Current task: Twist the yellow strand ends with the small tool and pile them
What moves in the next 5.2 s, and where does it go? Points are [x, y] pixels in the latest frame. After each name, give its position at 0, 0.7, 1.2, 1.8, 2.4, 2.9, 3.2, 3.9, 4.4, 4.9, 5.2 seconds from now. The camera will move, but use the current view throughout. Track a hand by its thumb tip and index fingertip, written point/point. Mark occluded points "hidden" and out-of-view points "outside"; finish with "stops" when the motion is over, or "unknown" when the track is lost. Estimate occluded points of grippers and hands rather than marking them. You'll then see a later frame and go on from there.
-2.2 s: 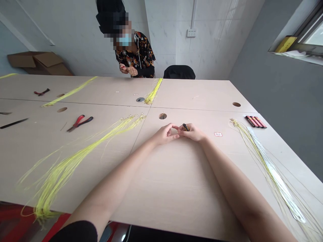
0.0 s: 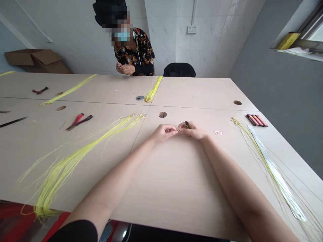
left hand: [178, 132]/[177, 135] [175, 130]/[174, 133] [176, 130]/[175, 133] [176, 131]/[174, 134] [176, 132]/[174, 127] [177, 133]/[172, 137] [177, 133]/[175, 136] [176, 131]/[175, 135] [176, 131]/[175, 135] [175, 129]/[174, 133] [174, 127]/[173, 131]

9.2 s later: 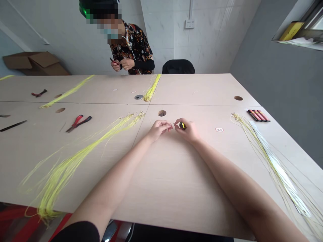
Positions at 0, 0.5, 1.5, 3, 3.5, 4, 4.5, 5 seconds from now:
small black and yellow tool: [182, 126] [182, 126] [192, 118] hidden hidden hidden [213, 110] [196, 116]
thin yellow strand: [173, 125] [173, 124] [183, 116] hidden hidden hidden hidden hidden
left hand: [172, 125]/[171, 129] [172, 125]/[171, 129] [176, 132]/[177, 132] [168, 128]/[173, 128] [167, 128]/[173, 127] [167, 128]/[173, 128] [168, 127]/[172, 129] [152, 121]/[155, 120]
right hand: [176, 126]/[176, 124] [176, 125]/[174, 123] [182, 116]/[183, 119] unknown

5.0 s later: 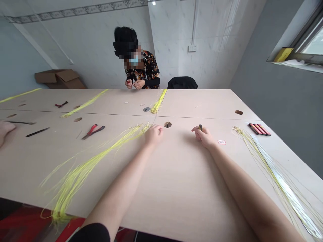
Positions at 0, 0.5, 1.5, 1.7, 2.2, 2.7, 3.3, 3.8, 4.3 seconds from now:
small black and yellow tool: [200, 128] [195, 131] stops
thin yellow strand: hidden hidden hidden hidden hidden hidden hidden [150, 128] [176, 133]
left hand: [159, 131]/[162, 130] [146, 128]/[147, 128] [143, 127]/[146, 128] [144, 128]/[146, 128] [142, 127]/[144, 127] [142, 126]/[144, 127] [143, 127]/[145, 128] [148, 125]/[149, 127] [174, 133]/[174, 136]
right hand: [194, 130]/[194, 132] [190, 133]/[191, 136] [189, 134]/[190, 137] stops

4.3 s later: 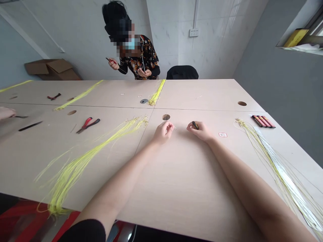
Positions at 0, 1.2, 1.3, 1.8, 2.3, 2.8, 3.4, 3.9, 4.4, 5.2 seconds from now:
small black and yellow tool: [195, 125] [186, 132] [187, 132] [189, 129] stops
thin yellow strand: [174, 126] [177, 132] stops
left hand: [172, 126]/[172, 129] [177, 131]/[175, 134] [177, 131]/[176, 133] [177, 134]/[176, 134] [179, 132]/[178, 136] [178, 133]/[178, 136] [178, 133]/[178, 136] [177, 134]/[177, 137] stops
right hand: [188, 129]/[189, 131] [178, 133]/[179, 136] [178, 133]/[179, 136] [180, 130]/[181, 133] stops

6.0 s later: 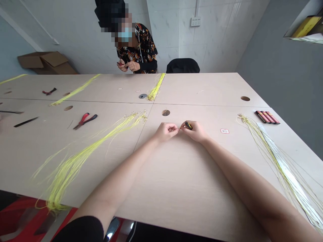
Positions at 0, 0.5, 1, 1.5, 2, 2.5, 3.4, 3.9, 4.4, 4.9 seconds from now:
thin yellow strand: [180, 128] [179, 128] [179, 128] [179, 128] [179, 128] [179, 125] [177, 121] [177, 122] [177, 123] [179, 124]
left hand: [179, 130]/[175, 134] [178, 129]/[174, 133] [179, 130]/[174, 134] [178, 130]/[174, 134] [177, 131]/[173, 134] [176, 127]/[172, 131] [174, 123]/[170, 127] [175, 123]/[171, 128] [176, 124]/[172, 128] [179, 124]/[176, 129]
right hand: [183, 129]/[182, 130] [183, 128]/[181, 129] [181, 128]/[181, 130] [181, 127]/[181, 130] [183, 129]/[182, 131] [183, 125]/[184, 127] [182, 121]/[190, 128] [181, 125]/[188, 131] [183, 123]/[191, 132] [184, 125]/[188, 134]

